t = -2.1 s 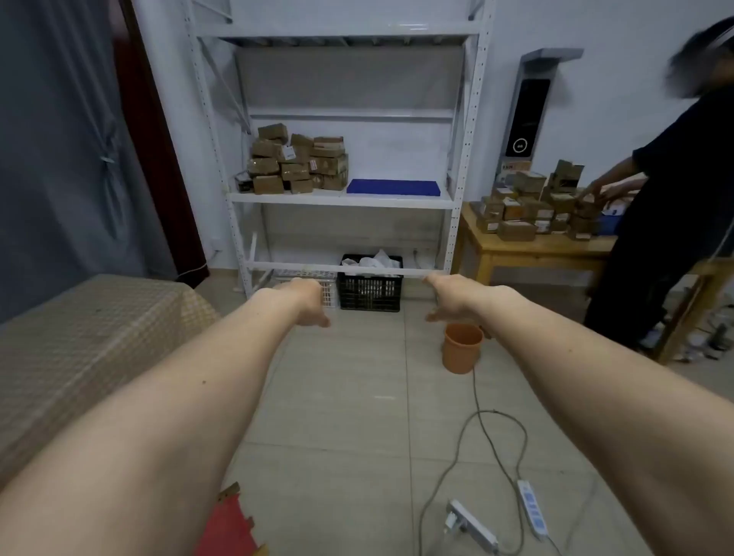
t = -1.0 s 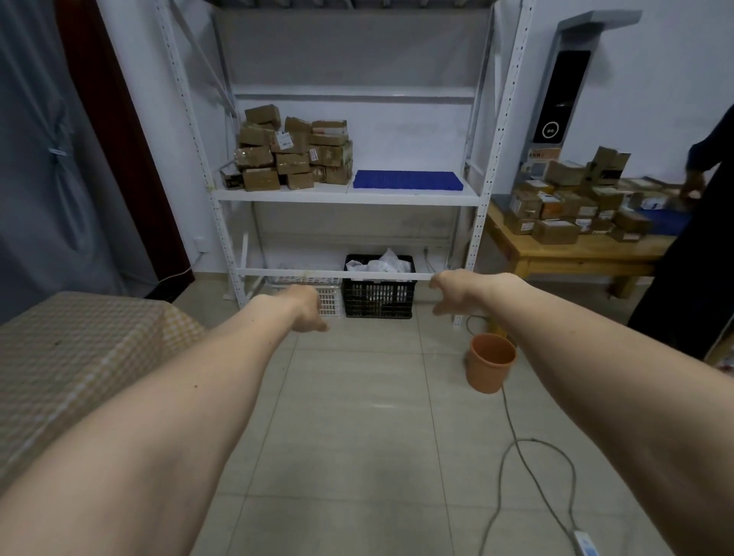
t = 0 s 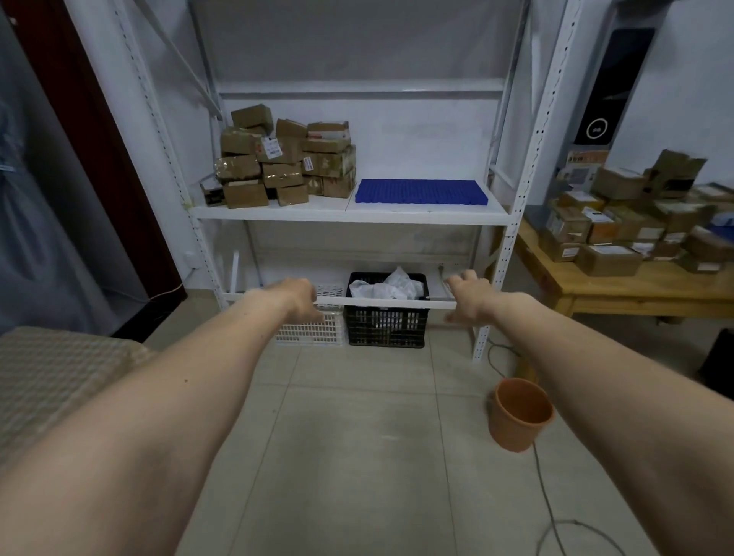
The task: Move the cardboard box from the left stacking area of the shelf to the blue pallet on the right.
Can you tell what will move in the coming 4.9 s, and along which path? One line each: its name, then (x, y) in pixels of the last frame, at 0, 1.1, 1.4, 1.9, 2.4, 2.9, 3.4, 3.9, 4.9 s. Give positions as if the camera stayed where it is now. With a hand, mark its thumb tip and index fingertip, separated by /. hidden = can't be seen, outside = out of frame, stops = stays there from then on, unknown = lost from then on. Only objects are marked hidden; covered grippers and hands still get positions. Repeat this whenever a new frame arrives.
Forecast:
flat cardboard box with yellow label: (326, 146) (326, 146) (326, 146) (326, 146) (326, 146) (326, 146) (326, 146) (323, 143) (361, 109)
left hand: (325, 316)/(311, 304) (320, 238)/(313, 222) (345, 212)/(336, 204) (351, 200)/(343, 188) (341, 171)/(339, 170) (322, 158)/(319, 164) (319, 151)/(315, 152) (342, 148)/(318, 149) (360, 118)/(355, 114)
right hand: (443, 318)/(448, 279) (381, 223)/(385, 205) (393, 207)/(398, 204) (397, 194)/(399, 191) (373, 167)/(378, 168) (358, 153)/(354, 154) (351, 142)/(354, 143) (339, 139)/(338, 136) (376, 123)/(378, 123)

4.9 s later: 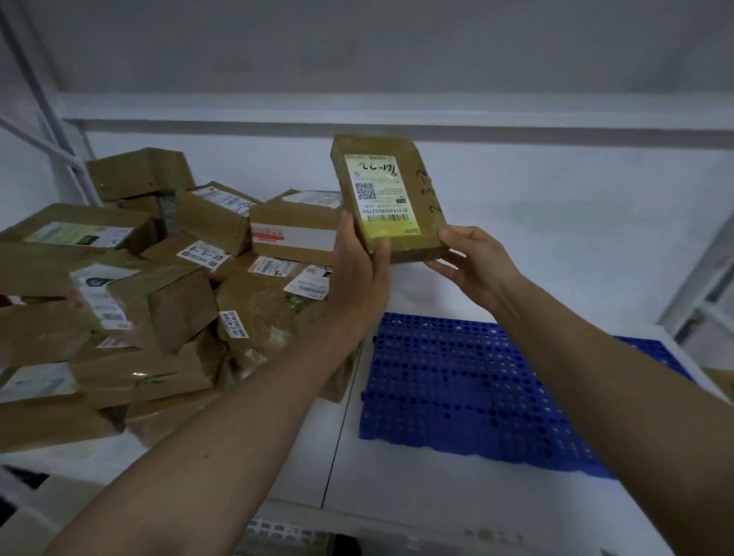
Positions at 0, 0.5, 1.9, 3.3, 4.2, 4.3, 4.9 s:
flat cardboard box with yellow label: (389, 197) (488, 304) (688, 358) (638, 349) stops
left hand: (384, 232)/(367, 211) (467, 323)/(466, 315) (670, 393)/(642, 367) (388, 379)/(375, 374) (226, 279)/(235, 284) (225, 275)/(233, 277) (47, 239)/(47, 217)
right hand: (436, 237)/(444, 235) (527, 334)/(524, 328) (709, 396)/(705, 378) (429, 380)/(418, 356) (251, 281)/(249, 286) (258, 272)/(259, 278) (134, 227)/(142, 235)

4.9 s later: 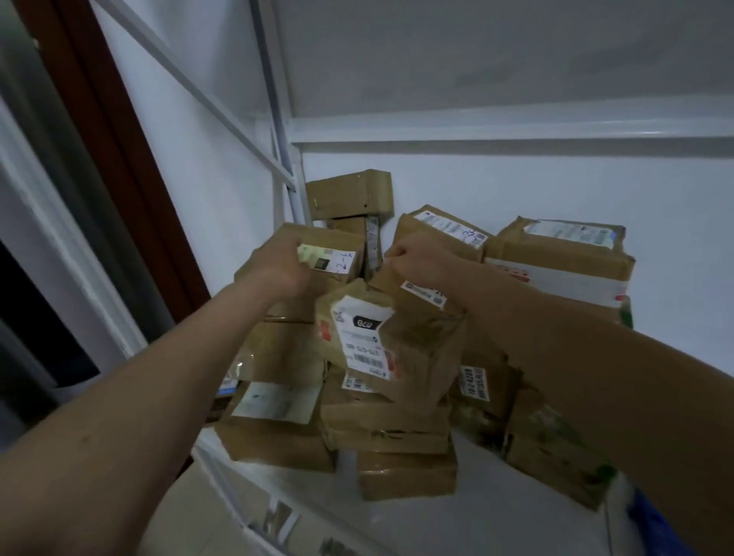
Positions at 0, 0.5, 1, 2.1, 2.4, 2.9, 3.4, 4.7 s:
wide cardboard box with yellow-white label: (312, 266) (301, 270) (286, 226) outside outside outside (715, 437) (731, 441)
left hand: (310, 267)/(307, 243) (276, 277)/(250, 251) (255, 267)/(255, 230) outside outside outside/(674, 417) (686, 427)/(647, 410) outside/(680, 392)
right hand: (389, 261)/(388, 268) (313, 265)/(322, 258) (296, 233)/(304, 229) outside outside outside outside outside

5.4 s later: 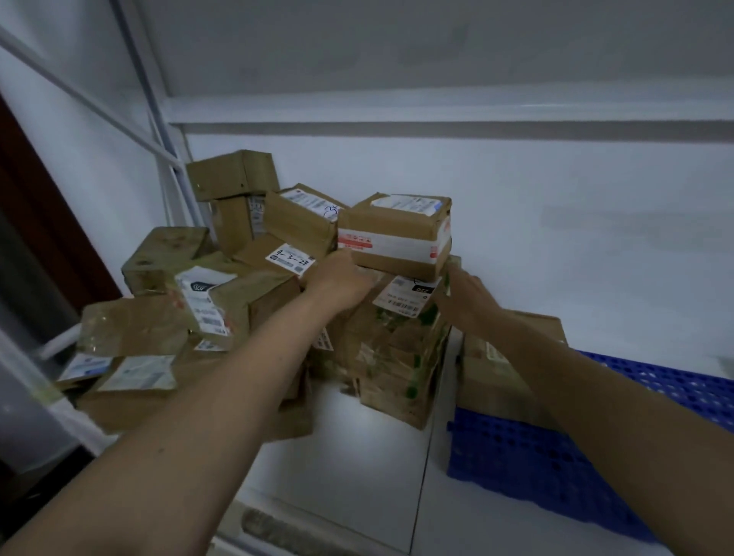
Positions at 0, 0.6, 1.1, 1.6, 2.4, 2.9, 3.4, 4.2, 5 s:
cardboard box with white and red tape: (396, 233) (394, 229) (418, 195) (592, 230) outside outside outside outside outside
left hand: (377, 267)/(372, 263) (368, 225)/(357, 216) (377, 180)/(379, 181) (548, 199)/(554, 212) outside outside outside outside outside
right hand: (435, 289)/(432, 273) (413, 239)/(431, 237) (442, 200)/(462, 193) (679, 232)/(686, 246) outside outside outside outside outside

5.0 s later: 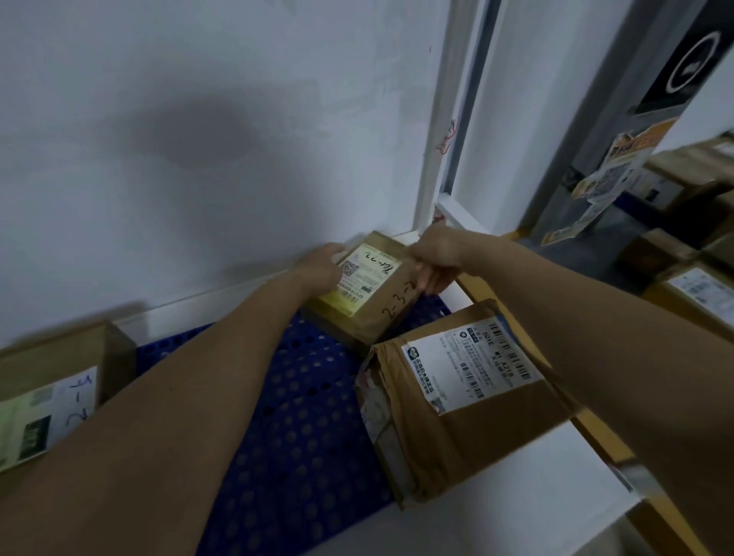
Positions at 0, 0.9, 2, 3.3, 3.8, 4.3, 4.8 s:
cardboard box with white and red tape: (464, 395) (464, 395) (461, 377) hidden (475, 327) stops
left hand: (342, 263)/(344, 243) (353, 285)/(309, 287) (410, 355)/(355, 361) unknown
right hand: (407, 256)/(415, 274) (431, 290)/(434, 298) (461, 326)/(461, 339) outside outside outside outside

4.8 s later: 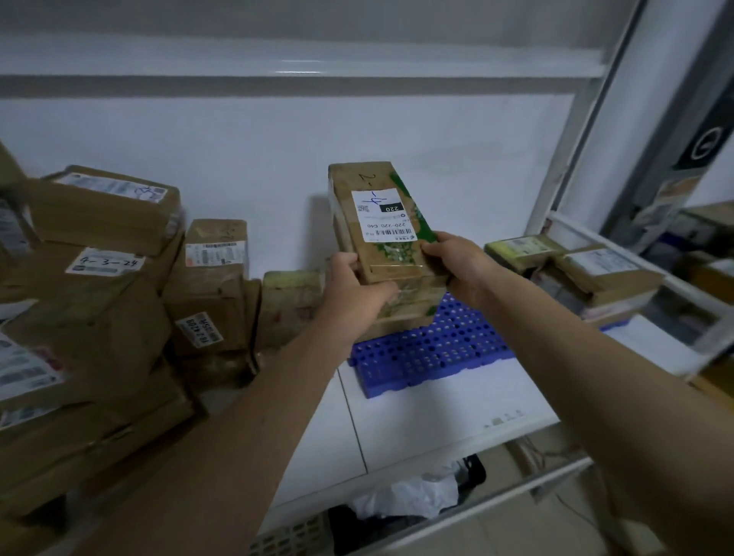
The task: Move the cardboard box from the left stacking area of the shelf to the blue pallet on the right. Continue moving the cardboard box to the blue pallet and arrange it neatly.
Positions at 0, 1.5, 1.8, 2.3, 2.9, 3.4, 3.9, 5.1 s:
long cardboard box with green print: (385, 241) (508, 286) (495, 278) stops
narrow cardboard box with two white labels: (209, 287) (209, 287) (209, 287) (209, 287) (215, 265) (220, 266) (247, 209) (449, 279)
left hand: (397, 286)/(365, 256) (531, 291)/(508, 273) (459, 288)/(441, 283) (304, 329)/(281, 320) (214, 314)/(203, 277) (226, 303)/(195, 278) (279, 256)/(244, 228) (501, 294)/(484, 276)
right hand: (421, 246)/(406, 240) (551, 278)/(540, 267) (486, 276)/(482, 263) (345, 328)/(341, 319) (223, 300)/(218, 313) (225, 297)/(225, 307) (272, 250)/(257, 232) (499, 283)/(494, 276)

